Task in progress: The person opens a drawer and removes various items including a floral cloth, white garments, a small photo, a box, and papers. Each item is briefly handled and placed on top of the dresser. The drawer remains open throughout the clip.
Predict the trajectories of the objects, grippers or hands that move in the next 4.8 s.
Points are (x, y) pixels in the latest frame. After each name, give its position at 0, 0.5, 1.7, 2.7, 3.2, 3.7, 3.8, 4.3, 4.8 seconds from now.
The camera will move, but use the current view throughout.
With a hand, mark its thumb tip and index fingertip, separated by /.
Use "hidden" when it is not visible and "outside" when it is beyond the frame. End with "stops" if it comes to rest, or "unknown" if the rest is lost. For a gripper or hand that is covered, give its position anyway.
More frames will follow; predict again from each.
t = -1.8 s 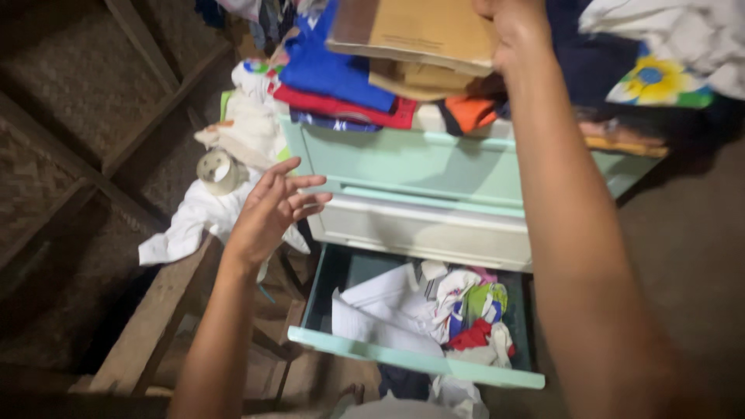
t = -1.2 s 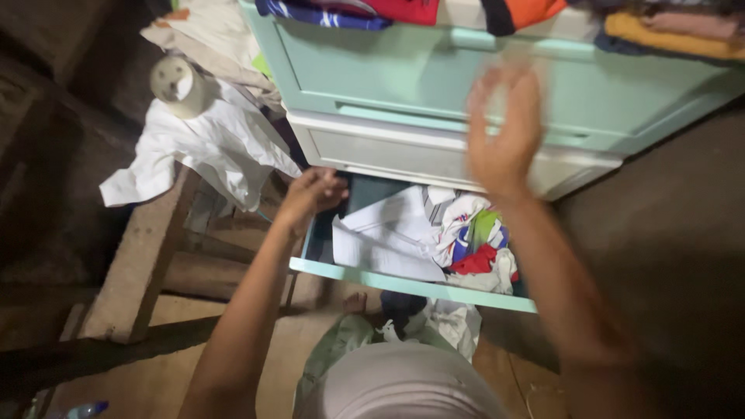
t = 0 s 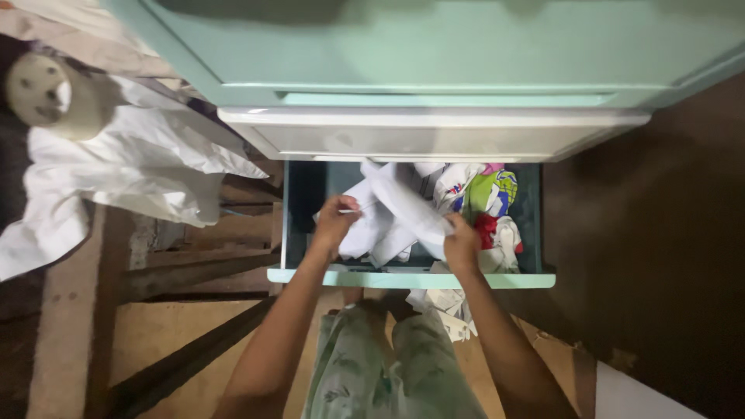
bunch of white papers: (390, 212) (414, 203) (498, 230) (505, 321) (467, 317) stops
blue and lime green jersey: (489, 193) (489, 193) (489, 193) (489, 193) (489, 193) (489, 193) (484, 196) (498, 234) (498, 274)
left hand: (360, 215)/(356, 204) (349, 212)/(346, 178) (392, 269)/(393, 256) (430, 235)/(432, 230) (424, 211)/(422, 204) (421, 206)/(419, 199) (421, 206)/(418, 200) (442, 220)/(437, 186) (407, 212)/(406, 194)
right hand: (449, 231)/(446, 216) (459, 224)/(464, 218) (490, 253)/(494, 231) (523, 333)/(532, 317) (511, 267)/(511, 269) (509, 179)/(504, 156) (507, 184)/(502, 166) (521, 168)/(533, 161) (563, 196)/(578, 185)

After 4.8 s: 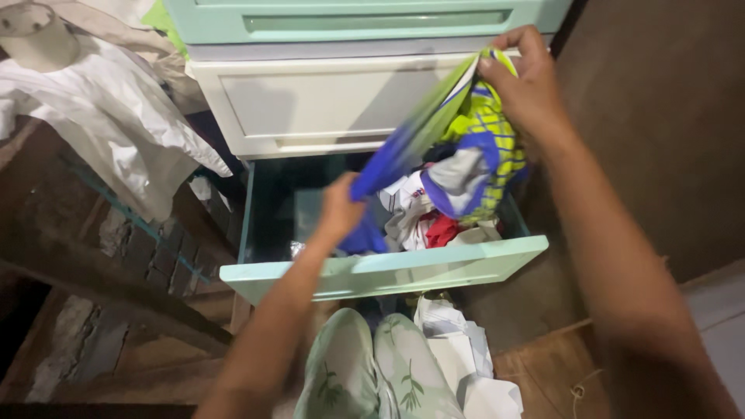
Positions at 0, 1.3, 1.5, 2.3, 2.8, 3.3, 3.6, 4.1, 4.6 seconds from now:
blue and lime green jersey: (448, 145) (367, 215) (390, 202) (412, 115) outside outside outside outside outside
left hand: (365, 196)/(361, 174) (347, 124)/(348, 111) (363, 118)/(364, 104) (257, 68)/(262, 60) outside outside outside outside outside
right hand: (483, 66)/(492, 55) (386, 207)/(391, 186) (393, 215)/(397, 196) (597, 9)/outside outside outside outside outside outside

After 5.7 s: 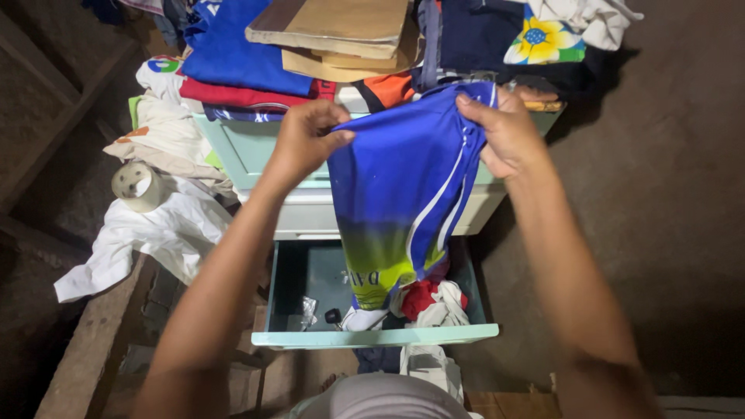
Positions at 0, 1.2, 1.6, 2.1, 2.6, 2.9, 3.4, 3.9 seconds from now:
blue and lime green jersey: (398, 192) (391, 242) (395, 227) (388, 226) (374, 208) (395, 193) (412, 186) (388, 219)
left hand: (356, 135)/(348, 122) (410, 180)/(421, 178) (392, 163)/(400, 152) (392, 152)/(393, 144) (339, 125)/(343, 119) (326, 123)/(335, 119) (324, 119)/(336, 112) (307, 181)/(350, 179)
right hand: (461, 101)/(455, 97) (426, 171)/(414, 150) (404, 175)/(400, 153) (400, 156)/(414, 147) (429, 228)/(432, 211) (473, 191)/(475, 163) (476, 212)/(477, 158) (461, 214)/(443, 210)

